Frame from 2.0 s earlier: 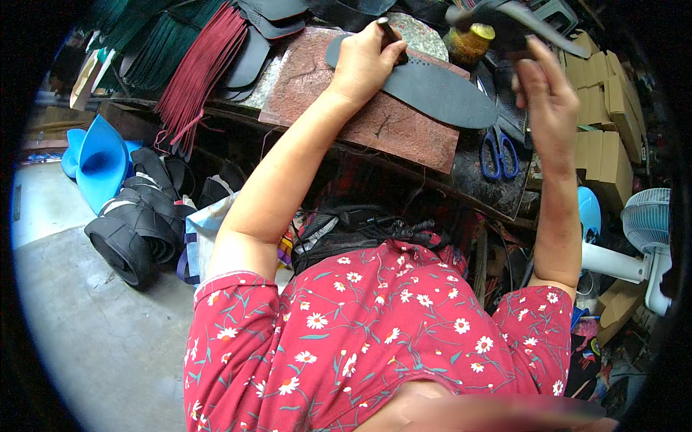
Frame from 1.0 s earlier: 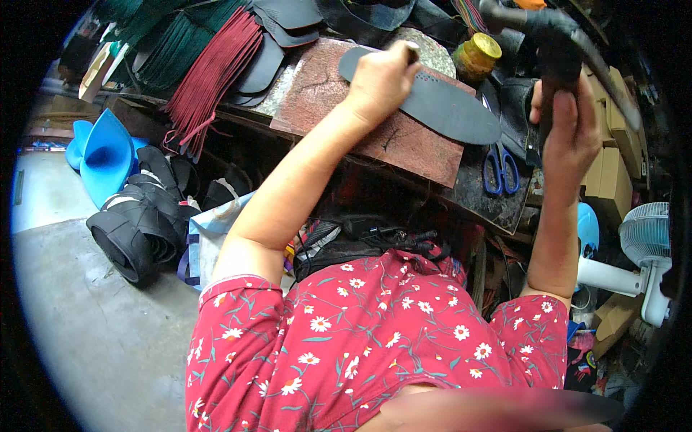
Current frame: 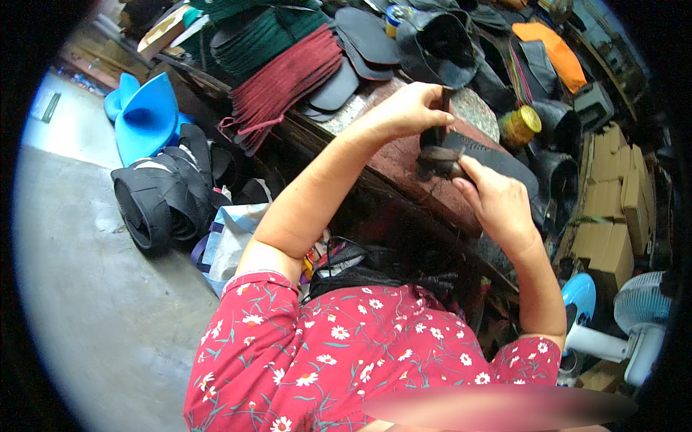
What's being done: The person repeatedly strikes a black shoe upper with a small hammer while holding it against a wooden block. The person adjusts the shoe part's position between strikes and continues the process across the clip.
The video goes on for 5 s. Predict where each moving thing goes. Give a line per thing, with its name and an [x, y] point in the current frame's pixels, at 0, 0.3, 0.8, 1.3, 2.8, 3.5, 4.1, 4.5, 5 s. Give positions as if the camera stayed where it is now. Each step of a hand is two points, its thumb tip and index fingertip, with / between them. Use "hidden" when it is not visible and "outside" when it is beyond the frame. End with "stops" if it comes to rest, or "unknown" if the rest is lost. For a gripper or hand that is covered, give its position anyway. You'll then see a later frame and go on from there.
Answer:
claw hammer with wooden handle: [449, 166] [439, 163] [419, 144] [434, 145] [555, 215] [536, 180] [506, 159] [506, 159] [512, 128]
metal hole punch: [446, 106] [456, 114] [365, 18] [322, 46] [471, 180] [406, 92] [431, 88] [434, 95] [464, 101]
black sole-shaped shoe piece: [476, 157] [463, 188] [395, 63] [373, 43] stops
left hand: [451, 122]/[448, 119] [465, 136]/[462, 130] [372, 23]/[369, 16] [334, 41]/[330, 49] [459, 173]/[462, 164] [416, 125]/[401, 99] [442, 86]/[440, 92] [445, 96]/[441, 94] [463, 109]/[456, 100]
right hand: [456, 183]/[460, 160] [453, 181]/[453, 157] [441, 153]/[434, 130] [450, 162]/[447, 136] [555, 223]/[548, 214] [530, 189]/[534, 177] [504, 174]/[514, 161] [503, 173]/[513, 161] [509, 138]/[519, 128]

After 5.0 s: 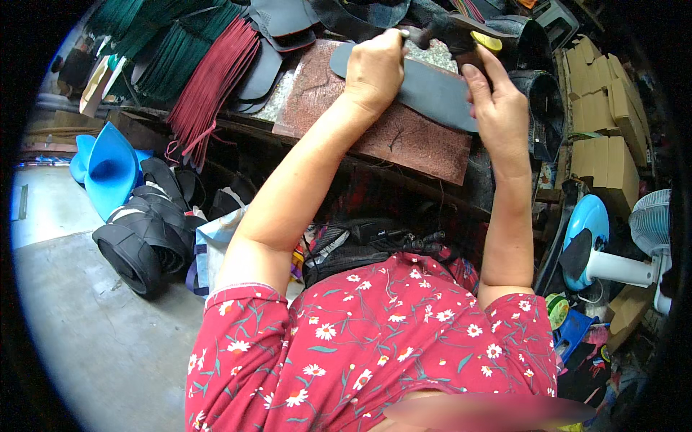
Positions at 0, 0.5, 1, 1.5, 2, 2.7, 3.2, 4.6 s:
claw hammer with wooden handle: [465, 52] [458, 75] [531, 51] [472, 80] [478, 64] [492, 73] [551, 86] [483, 94]
metal hole punch: [403, 39] [374, 41] [381, 41] [375, 38] [423, 49] [435, 47] [419, 50] [382, 40]
left hand: [405, 48]/[394, 41] [384, 38]/[381, 39] [393, 43]/[388, 42] [386, 35]/[386, 38] [424, 56]/[414, 43] [433, 60]/[427, 48] [429, 55]/[421, 44] [395, 42]/[390, 39]
right hand: [464, 64]/[474, 50] [461, 88]/[470, 74] [529, 73]/[535, 52] [472, 93]/[483, 77] [477, 83]/[485, 62] [488, 86]/[495, 73] [534, 101]/[546, 78] [483, 105]/[494, 95]

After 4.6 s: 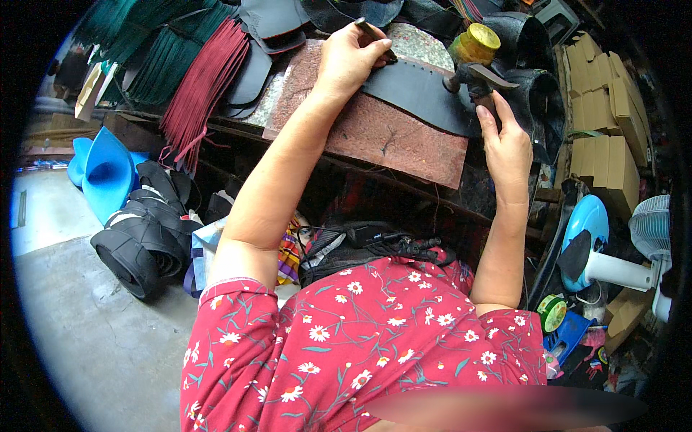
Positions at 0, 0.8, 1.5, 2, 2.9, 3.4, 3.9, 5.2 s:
claw hammer with wooden handle: [481, 94] [480, 89] [474, 77] [527, 56] [489, 83] [494, 77] [577, 103] [482, 80]
metal hole punch: [376, 39] [369, 39] [370, 38] [414, 43] [386, 42] [437, 53] [421, 46] [378, 41]
black sole-shaped shoe piece: [409, 89] [407, 87] [410, 85] [420, 91] [416, 88] [432, 94] [425, 92] [411, 85]
left hand: [389, 41]/[384, 38] [379, 36]/[377, 36] [385, 36]/[382, 36] [414, 53]/[410, 43] [405, 39]/[398, 40] [428, 61]/[424, 51] [430, 56]/[422, 46] [392, 40]/[387, 37]
right hand: [481, 106]/[492, 95] [481, 101]/[492, 91] [474, 89]/[485, 77] [498, 79]/[512, 55] [485, 96]/[498, 85] [496, 93]/[508, 79] [544, 107]/[562, 84] [477, 95]/[488, 81]

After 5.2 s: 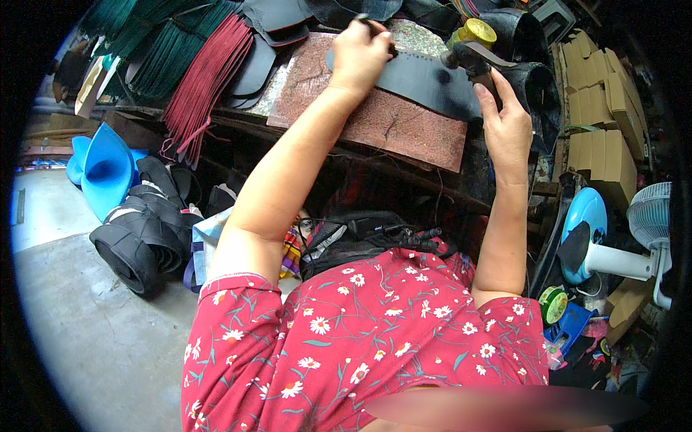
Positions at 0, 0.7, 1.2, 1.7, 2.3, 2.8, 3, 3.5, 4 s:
claw hammer with wooden handle: [479, 72] [481, 76] [486, 68] [550, 67] [476, 74] [482, 55] [481, 77] [485, 67] [518, 58]
metal hole punch: [378, 36] [383, 35] [413, 39] [419, 41] [381, 36] [421, 41] [379, 34] [415, 40] [418, 42]
black sole-shaped shoe piece: [411, 78] [414, 80] [422, 82] [423, 83] [409, 78] [419, 81] [409, 79] [420, 82] [423, 84]
left hand: [392, 34]/[387, 32] [400, 35]/[396, 36] [416, 46]/[408, 35] [429, 52]/[421, 42] [392, 36]/[388, 35] [414, 49]/[411, 39] [395, 33]/[392, 34] [417, 46]/[409, 39] [425, 53]/[417, 43]
right hand: [475, 86]/[485, 74] [481, 88]/[492, 78] [483, 83]/[496, 69] [520, 77]/[530, 55] [476, 88]/[487, 79] [493, 72]/[501, 58] [478, 89]/[490, 79] [481, 82]/[494, 73] [507, 80]/[517, 60]

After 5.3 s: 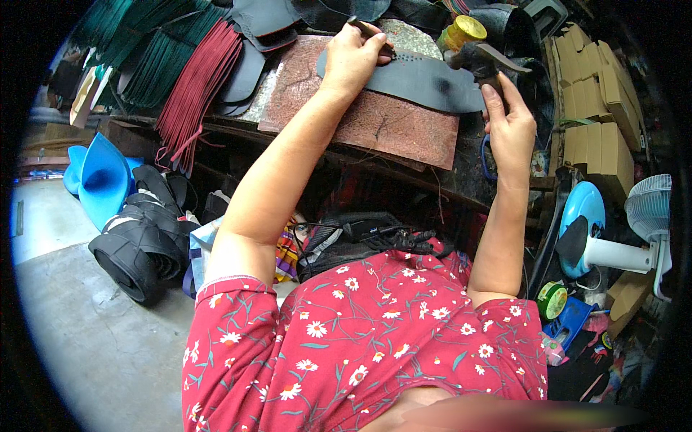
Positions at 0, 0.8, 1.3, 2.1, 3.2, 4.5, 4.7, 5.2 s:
claw hammer with wooden handle: [487, 75] [467, 75] [539, 56] [447, 108] [444, 100] [493, 83] [468, 66] [448, 70]
metal hole punch: [372, 37] [371, 34] [397, 37] [365, 37] [183, 42] [372, 41] [374, 35] [347, 35]
black sole-shaped shoe piece: [407, 80] [402, 76] [411, 77] [393, 72] [262, 12] stops
black sole-shaped shoe piece: hidden hidden hidden hidden hidden [411, 88] [410, 78] [390, 74]
left hand: [387, 35]/[385, 36] [383, 33]/[379, 33] [404, 48]/[395, 38] [362, 62]/[358, 43] [198, 50]/[186, 49] [386, 80]/[367, 42] [395, 76]/[364, 46] [358, 32]/[353, 29]
right hand: [483, 86]/[496, 76] [467, 89]/[478, 79] [513, 71]/[523, 51] [444, 121]/[450, 100] [448, 114]/[457, 104] [490, 95]/[498, 80] [466, 81]/[479, 65] [448, 83]/[462, 71]

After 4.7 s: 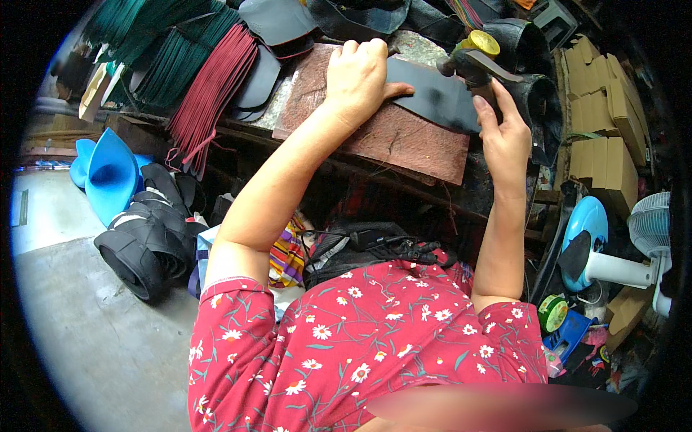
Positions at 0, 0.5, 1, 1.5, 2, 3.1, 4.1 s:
claw hammer with wooden handle: [479, 82] [459, 84] [498, 49] [464, 74] [513, 43] [499, 74] [496, 85]
metal hole punch: [388, 48] [362, 46] [361, 45] [372, 39] [379, 39] [388, 44] [396, 45]
black sole-shaped shoe piece: [422, 92] [403, 87] [414, 89] [412, 88] [422, 90] stops
left hand: [408, 89]/[378, 58] [372, 43]/[367, 40] [370, 43]/[364, 41] [378, 43]/[371, 40] [389, 46]/[382, 39] [395, 44]/[391, 42] [407, 46]/[402, 43]
right hand: [477, 97]/[490, 81] [460, 98]/[473, 86] [494, 71]/[502, 54] [466, 84]/[478, 70] [497, 66]/[510, 41] [494, 87]/[507, 74] [490, 95]/[504, 84]

